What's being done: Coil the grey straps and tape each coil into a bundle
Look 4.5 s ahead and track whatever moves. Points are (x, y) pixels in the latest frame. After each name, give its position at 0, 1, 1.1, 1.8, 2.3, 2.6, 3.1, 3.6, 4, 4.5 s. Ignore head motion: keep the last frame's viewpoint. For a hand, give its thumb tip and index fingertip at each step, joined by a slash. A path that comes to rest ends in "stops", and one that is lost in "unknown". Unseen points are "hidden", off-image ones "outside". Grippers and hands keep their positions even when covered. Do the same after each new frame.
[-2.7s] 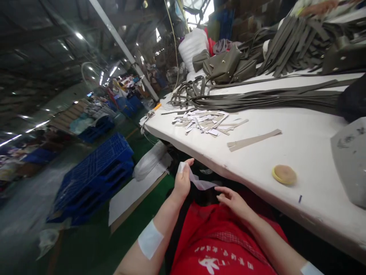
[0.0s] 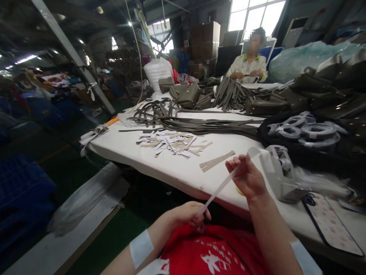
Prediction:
single translucent white strip: (224, 184) (206, 170) (208, 171) (232, 197) (248, 193) (260, 185) (262, 186) (233, 188) (204, 182) (207, 181)
phone in pink patterned case: (332, 224) (332, 224) (332, 224) (332, 224) (321, 212) (318, 208) (321, 203) (322, 208) stops
left hand: (209, 208)/(209, 220) (203, 163)/(200, 173) (206, 165)/(203, 176) (234, 188)/(237, 199) (255, 200)/(251, 211) (267, 192)/(265, 202) (269, 190)/(265, 202) (237, 192)/(237, 202) (205, 182)/(206, 191) (214, 175)/(213, 181)
right hand: (245, 154)/(239, 158) (224, 177)/(222, 177) (216, 187)/(211, 177) (224, 200)/(216, 213) (310, 210)/(330, 206) (306, 200)/(324, 196) (330, 193)/(328, 191) (235, 185)/(234, 191) (209, 178)/(209, 185) (229, 186)/(228, 191)

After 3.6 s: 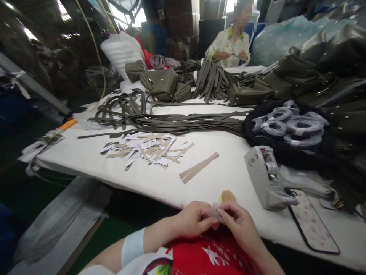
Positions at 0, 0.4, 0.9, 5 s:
single translucent white strip: (216, 212) (180, 209) (186, 203) hidden
left hand: (220, 222)/(220, 232) (181, 211)/(183, 219) (193, 195)/(193, 201) unknown
right hand: (218, 209)/(216, 214) (186, 204)/(187, 211) (211, 209)/(210, 213) unknown

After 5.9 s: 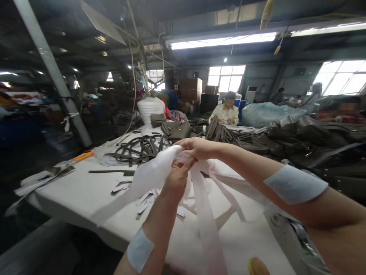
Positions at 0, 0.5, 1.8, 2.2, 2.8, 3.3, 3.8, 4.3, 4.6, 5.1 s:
single translucent white strip: (207, 222) (183, 214) hidden (169, 239) (225, 239) (223, 237) (219, 242) (209, 246) (211, 249) (212, 258)
bunch of translucent white strips: (194, 162) (196, 165) (182, 186) (215, 192) (230, 198) (222, 193) (218, 195) (212, 191) (200, 188) (200, 194)
grey tape dispenser: (292, 241) (292, 241) hidden hidden (323, 271) (313, 270) (335, 272) (321, 255) stops
left hand: (197, 159)/(195, 154) (162, 140)/(162, 142) unknown
right hand: (179, 154)/(177, 156) (238, 194)/(232, 188) (204, 204)/(203, 187) (284, 205)/(283, 195) outside outside/(328, 261) outside (247, 221)/(244, 198) (255, 201)/(255, 195) (233, 217)/(229, 212)

